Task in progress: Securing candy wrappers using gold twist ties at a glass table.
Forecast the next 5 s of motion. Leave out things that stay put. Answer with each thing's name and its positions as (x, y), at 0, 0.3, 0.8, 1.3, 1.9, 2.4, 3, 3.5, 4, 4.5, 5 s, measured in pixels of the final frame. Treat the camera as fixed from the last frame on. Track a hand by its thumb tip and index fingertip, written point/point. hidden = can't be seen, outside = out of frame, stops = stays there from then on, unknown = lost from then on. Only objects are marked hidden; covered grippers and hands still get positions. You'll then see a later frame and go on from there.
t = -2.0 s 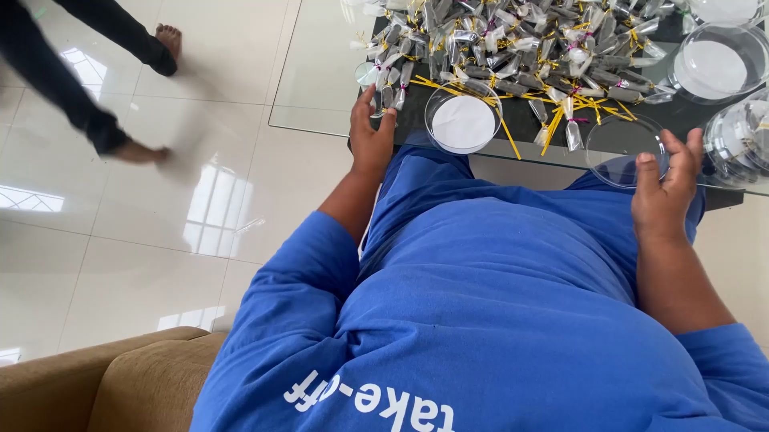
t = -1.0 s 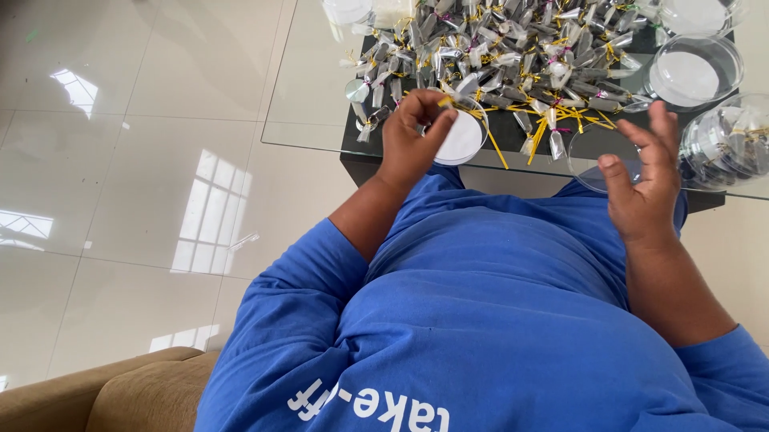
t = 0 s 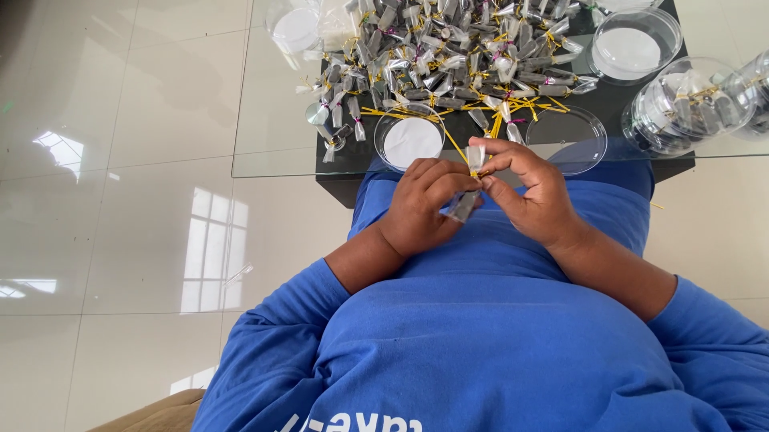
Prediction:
left hand: (482, 197)/(478, 185) (487, 217)/(477, 182) (467, 191)/(470, 165) (453, 180)/(474, 162) (432, 164)/(468, 171) (462, 189)/(463, 162) (465, 187)/(470, 178) (471, 189)/(472, 172) (464, 186)/(462, 183) stops

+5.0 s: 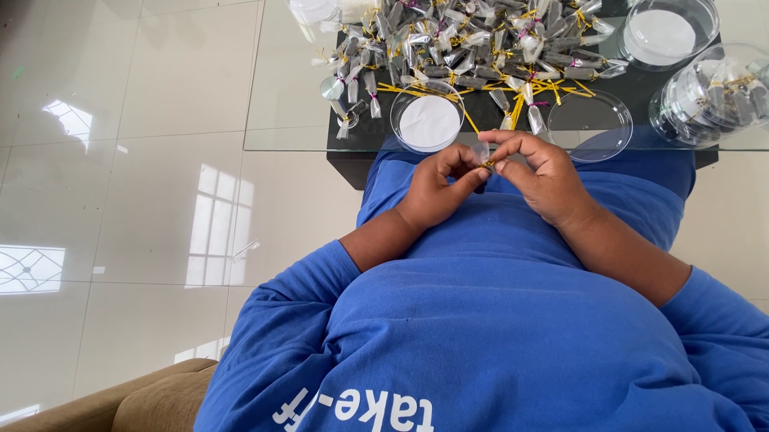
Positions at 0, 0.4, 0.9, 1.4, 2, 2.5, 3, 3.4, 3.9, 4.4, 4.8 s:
dark candy in clear wrapper with gold tie: (483, 166) (481, 172) (482, 161) (478, 169) (477, 161) (487, 158) (481, 158) (485, 173) (487, 191) (488, 175) (478, 156)
left hand: (484, 173)/(479, 167) (480, 171)/(484, 152) (478, 170)/(479, 157) (476, 168)/(478, 154) (486, 169)/(476, 158) (491, 180)/(483, 153) (474, 162)/(477, 156) (482, 170)/(489, 166) (487, 182)/(495, 166) (482, 182)/(489, 151) (477, 163)/(480, 151)
right hand: (495, 163)/(491, 161) (498, 158)/(494, 155) (491, 162)/(494, 157) (489, 165)/(493, 167) (492, 161)/(494, 162) (493, 160)/(496, 160) (496, 156)/(498, 155) (513, 152)/(496, 137) (500, 188)/(478, 184) (495, 167)/(495, 162) (492, 170)/(493, 170)

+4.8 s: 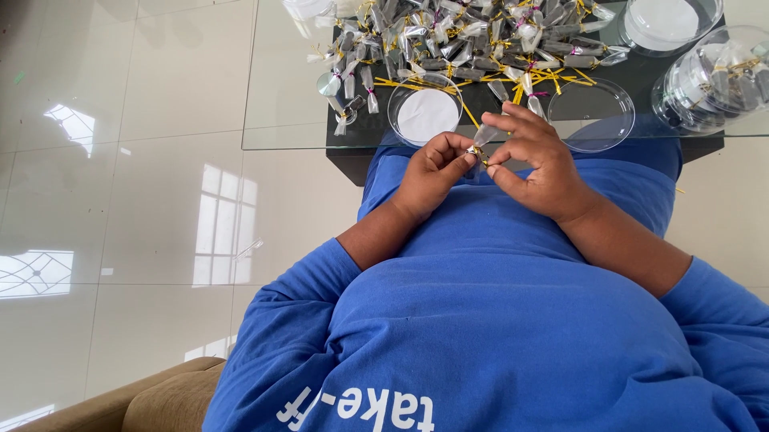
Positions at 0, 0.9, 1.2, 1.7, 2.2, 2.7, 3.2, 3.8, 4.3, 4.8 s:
dark candy in clear wrapper with gold tie: (477, 149) (482, 153) (479, 162) (477, 170) (468, 160) (476, 174) (481, 171) (486, 168) (486, 155) (497, 149)
left hand: (476, 155)/(479, 144) (480, 163)/(485, 146) (494, 169)/(492, 152) (479, 157)/(475, 166) (466, 148)/(470, 154) (483, 161)/(478, 168) (483, 167)/(482, 164) (478, 161)/(484, 163) (469, 153)/(464, 108) (494, 182)/(513, 184)
right hand: (490, 162)/(492, 162) (484, 154)/(494, 154) (483, 160)/(490, 164) (481, 159)/(494, 166) (505, 146)/(491, 136) (482, 163)/(475, 160) (487, 160)/(489, 160) (496, 160)/(495, 162) (493, 158)/(495, 162) (506, 146)/(509, 147)

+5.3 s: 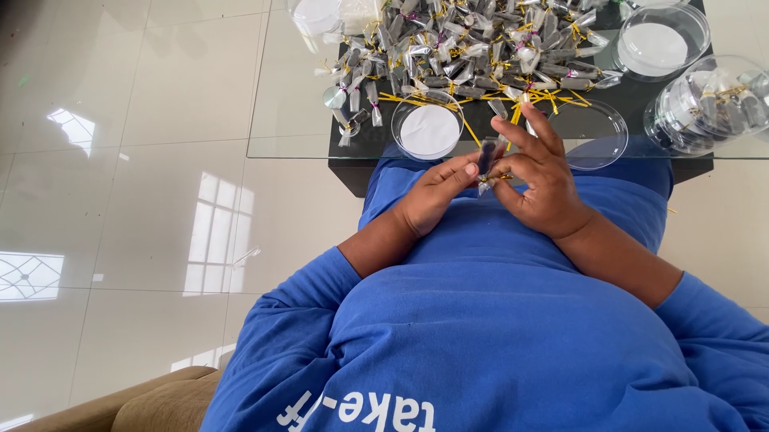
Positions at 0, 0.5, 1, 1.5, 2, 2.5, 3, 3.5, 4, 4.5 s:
dark candy in clear wrapper with gold tie: (485, 167) (490, 170) (492, 176) (482, 174) (440, 128) (431, 126) (430, 140) stops
dark candy in clear wrapper with gold tie: (354, 124) (354, 124) (354, 124) (354, 124) (354, 124) (354, 124) (356, 131) (358, 138) (493, 210) (498, 290)
left hand: (475, 165)/(491, 152) (481, 167)/(499, 171) (495, 180)/(492, 170) (483, 173)/(483, 174) (441, 119)/(435, 107) (434, 120)/(428, 113) (363, 116)/(354, 107) (356, 127)/(354, 114) (478, 205)/(481, 161) (496, 238)/(496, 218)
right hand: (491, 172)/(490, 172) (501, 165)/(503, 165) (495, 170)/(498, 171) (487, 173)/(491, 169) (494, 166)/(491, 142) (496, 171)/(489, 146) (493, 170)/(489, 146) (493, 173)/(489, 148) (489, 223)/(492, 195) (510, 258)/(518, 251)

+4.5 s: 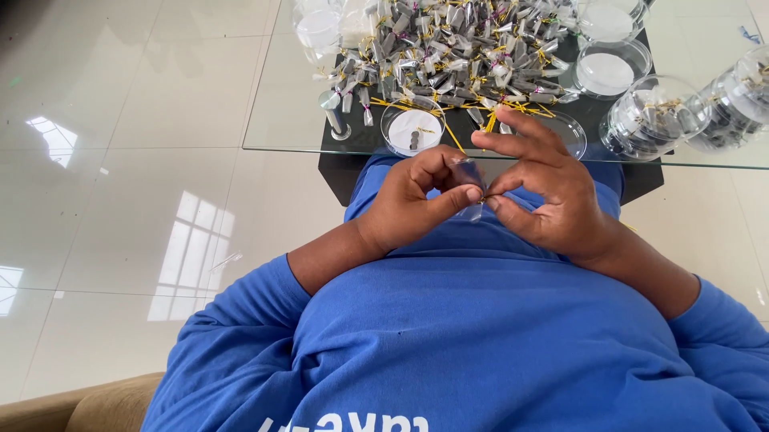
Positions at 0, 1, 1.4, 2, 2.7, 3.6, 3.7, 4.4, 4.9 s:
dark candy in clear wrapper with gold tie: (471, 188) (491, 204) (489, 197) (480, 191) (484, 155) (473, 164) (478, 166) (477, 148) (470, 149)
left hand: (472, 191)/(472, 174) (467, 209)/(491, 219) (464, 199)/(486, 211) (476, 198)/(461, 193) (454, 163)/(454, 175) (458, 164)/(459, 196) (463, 169)/(474, 193) (475, 176)/(469, 181) (466, 171)/(483, 171)
right hand: (483, 198)/(490, 196) (510, 199)/(490, 187) (512, 198)/(497, 191) (493, 187)/(498, 183) (476, 170)/(483, 178) (486, 170)/(478, 161) (491, 170)/(489, 162) (482, 171)/(489, 166) (499, 161)/(490, 134)

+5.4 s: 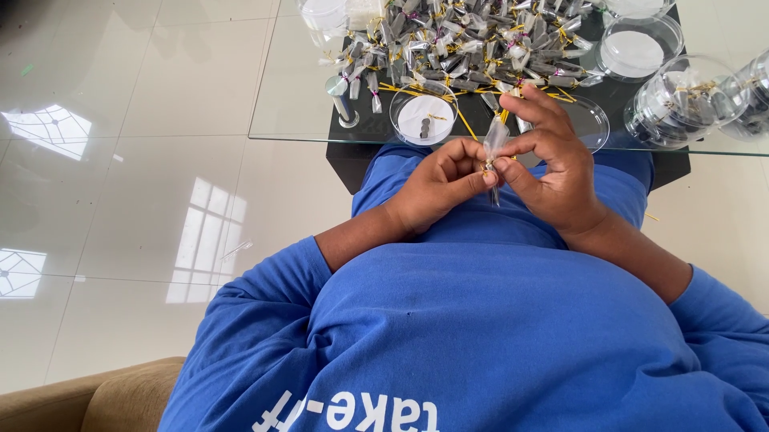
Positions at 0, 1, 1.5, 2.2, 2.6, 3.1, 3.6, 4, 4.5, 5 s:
dark candy in clear wrapper with gold tie: (493, 161) (475, 156) (474, 158) (483, 153) (477, 155) (474, 151) (480, 155) (483, 157) (478, 156) (482, 163)
left hand: (495, 178)/(494, 157) (468, 148)/(482, 125) (467, 157)/(489, 121) (480, 164)/(485, 157) (478, 158)/(480, 156) (479, 153)/(479, 152) (483, 162)/(481, 156) (485, 165)/(484, 158) (476, 158)/(479, 157) (483, 171)/(477, 164)
right hand: (494, 159)/(502, 154) (489, 167)/(490, 154) (484, 174)/(477, 144) (487, 164)/(492, 164) (487, 164)/(491, 161) (487, 160)/(484, 149) (486, 158)/(487, 150) (489, 158)/(489, 160) (484, 161)/(487, 165) (491, 163)/(494, 168)

